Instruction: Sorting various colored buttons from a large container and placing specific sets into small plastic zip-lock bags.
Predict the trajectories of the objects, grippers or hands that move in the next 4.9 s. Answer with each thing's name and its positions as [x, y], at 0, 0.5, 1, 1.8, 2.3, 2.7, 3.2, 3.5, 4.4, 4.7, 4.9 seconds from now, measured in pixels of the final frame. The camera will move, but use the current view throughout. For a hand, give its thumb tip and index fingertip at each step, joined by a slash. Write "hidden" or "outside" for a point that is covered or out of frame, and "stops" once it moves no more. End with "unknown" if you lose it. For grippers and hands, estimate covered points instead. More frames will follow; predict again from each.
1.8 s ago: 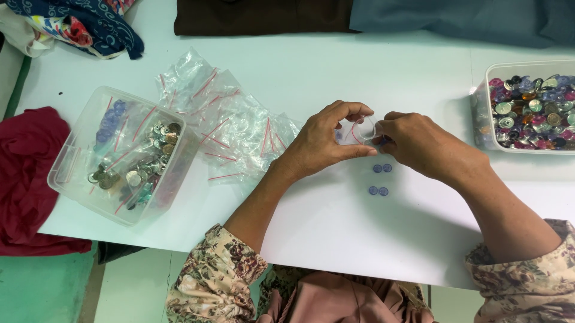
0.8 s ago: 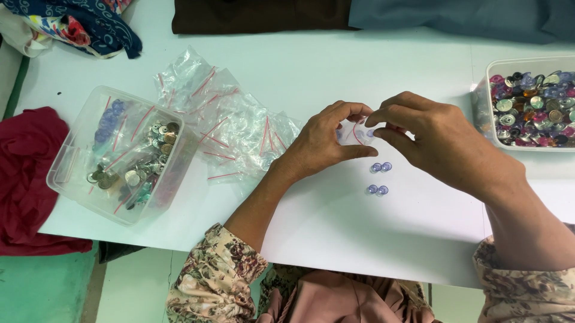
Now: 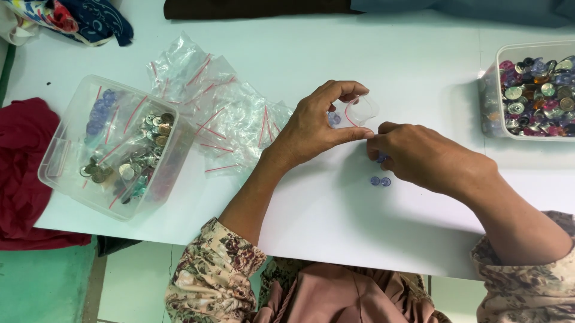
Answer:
small zip-lock bag with red seal: [353, 112] [356, 115] [358, 124] [351, 112] [353, 115] [354, 116] [359, 123] [362, 117] [358, 121] [369, 95] [365, 95]
pair of purple buttons: [383, 158] [390, 146] [400, 132] hidden hidden hidden hidden hidden hidden hidden hidden
pair of purple buttons: [381, 181] [381, 181] [381, 181] [378, 181] [380, 163] [382, 146] [386, 120] hidden hidden hidden hidden
left hand: [370, 136]/[365, 94] [372, 141]/[368, 99] [377, 148]/[375, 109] [368, 134]/[362, 93] [369, 137]/[364, 96] [370, 140]/[365, 100] [378, 146]/[375, 108] [377, 137]/[381, 97] [362, 103]/[369, 80] [363, 120]/[365, 89] [354, 116]/[353, 76]
right hand: [388, 163]/[382, 165] [390, 155]/[387, 166] [400, 139]/[383, 132] [387, 185]/[382, 185] [388, 178]/[381, 188] [399, 171]/[377, 181] [391, 127]/[376, 120] [397, 96]/[387, 90] [371, 102]/[370, 98] [382, 89]/[385, 86] [365, 105]/[368, 99]

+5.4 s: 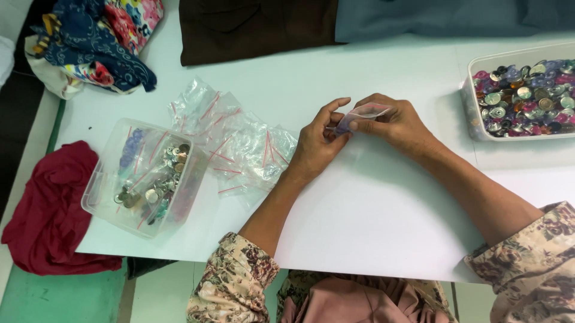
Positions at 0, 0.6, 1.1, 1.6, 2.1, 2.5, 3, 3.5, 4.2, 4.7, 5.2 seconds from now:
small zip-lock bag with red seal: [359, 117] [366, 114] [358, 114] [361, 117] [358, 118] [356, 120] [359, 120] [353, 118] [355, 128] [343, 140] [335, 151]
left hand: [351, 135]/[347, 100] [358, 130]/[352, 123] [349, 120]/[342, 120] [352, 121]/[346, 123] [348, 121]/[342, 126] [352, 125]/[346, 123] [351, 126]/[347, 124] [348, 120]/[344, 129] [357, 137]/[348, 135] [345, 128]/[342, 121] [338, 141]/[338, 136]
right hand: [351, 127]/[352, 119] [360, 111]/[358, 116] [355, 127]/[356, 119] [357, 122]/[358, 119] [355, 121]/[356, 123] [354, 129]/[357, 128] [355, 132]/[356, 134] [356, 128]/[360, 135] [359, 121]/[362, 107] [354, 127]/[356, 120] [357, 132]/[354, 141]

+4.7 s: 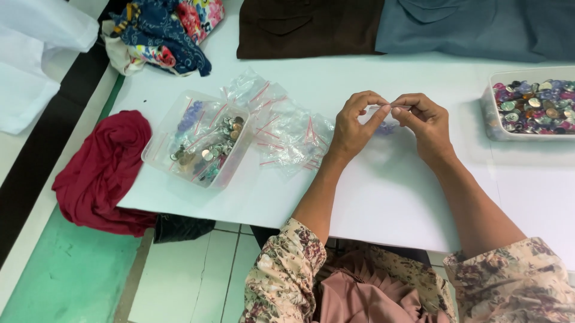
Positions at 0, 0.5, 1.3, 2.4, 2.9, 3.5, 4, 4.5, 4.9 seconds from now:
small zip-lock bag with red seal: [384, 121] [379, 125] [167, 145] hidden hidden hidden hidden hidden hidden
left hand: [388, 108]/[386, 104] [385, 113]/[385, 110] [158, 188]/[147, 180] [516, 126]/[528, 97] [517, 126]/[529, 94] [534, 99]/[572, 79] [521, 134]/[530, 92] [538, 104]/[545, 87] [547, 98]/[554, 83]
right hand: [394, 111]/[395, 106] [400, 110]/[396, 118] [187, 146]/[177, 145] [564, 106]/[559, 82] [547, 122]/[538, 89] outside/[572, 83] [558, 116]/[553, 84] [555, 103]/[548, 87] [568, 95]/[554, 86]

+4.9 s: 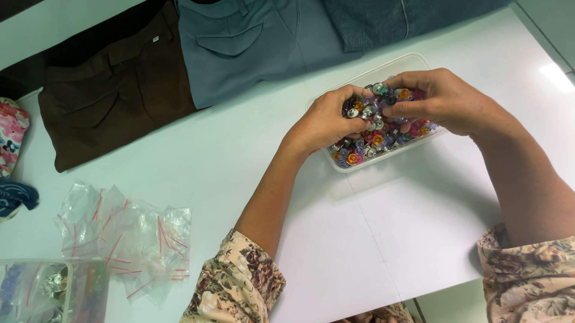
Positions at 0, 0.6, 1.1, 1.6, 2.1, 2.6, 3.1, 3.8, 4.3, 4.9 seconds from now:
left hand: [368, 124]/[373, 99] [353, 115]/[375, 95] [379, 154]/[362, 106] [367, 129]/[374, 95] [354, 123]/[373, 90] [347, 106]/[378, 88] [353, 98]/[376, 84] [353, 99]/[369, 84] [358, 126]/[376, 98] [356, 126]/[378, 104]
right hand: [387, 113]/[376, 99] [388, 95]/[371, 96] [415, 123]/[392, 97] [394, 116]/[381, 95] [398, 109]/[382, 92] [401, 111]/[383, 90] [400, 112]/[374, 93] [400, 109]/[373, 91] [413, 111]/[371, 91] [402, 104]/[384, 99]

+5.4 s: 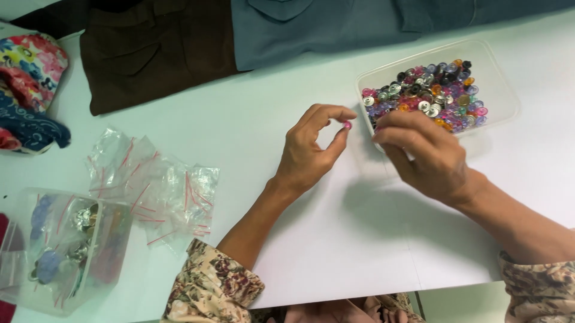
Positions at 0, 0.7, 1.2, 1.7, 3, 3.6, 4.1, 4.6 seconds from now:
pink button: [348, 126] [299, 136] [300, 137] [299, 137] hidden [301, 134] stops
pink button: [377, 131] [312, 132] [307, 135] [306, 135] hidden [308, 134] stops
pink button: hidden hidden hidden hidden hidden hidden [391, 117] [314, 120]
left hand: [346, 130]/[354, 115] [297, 141]/[294, 120] [299, 142]/[296, 120] [300, 143]/[297, 120] [368, 119]/[370, 108] [402, 117]/[396, 118] [391, 125]/[391, 115] [317, 127]/[310, 119]
right hand: [377, 139]/[372, 138] [307, 133]/[303, 130] [304, 135]/[296, 132] [305, 137]/[295, 132] [400, 99]/[387, 98] [435, 99]/[439, 114] [430, 86]/[434, 107] [419, 83]/[439, 91]

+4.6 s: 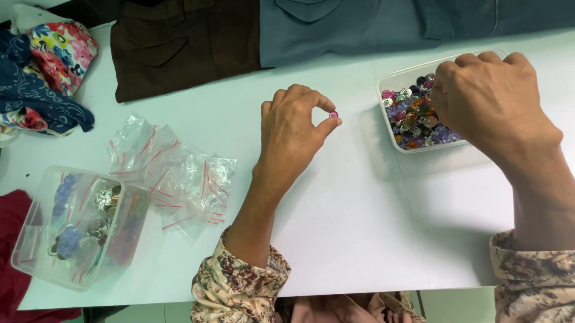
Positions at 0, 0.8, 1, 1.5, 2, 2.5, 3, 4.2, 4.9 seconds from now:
pink button: [333, 116] [318, 145] stops
left hand: [337, 122]/[330, 114] [318, 151]/[313, 142] [317, 150]/[312, 141] [320, 152]/[313, 140] [319, 154]/[310, 140] [369, 106]/[369, 102] [376, 97]/[381, 96] [313, 163]/[310, 158] [313, 164]/[310, 160]
right hand: [438, 85]/[457, 94] [328, 144]/[328, 141] [327, 143]/[328, 141] [328, 144]/[327, 140] [328, 144]/[325, 135] [396, 86]/[394, 83] [405, 90]/[413, 97] [338, 157]/[342, 154] [334, 162]/[337, 158]

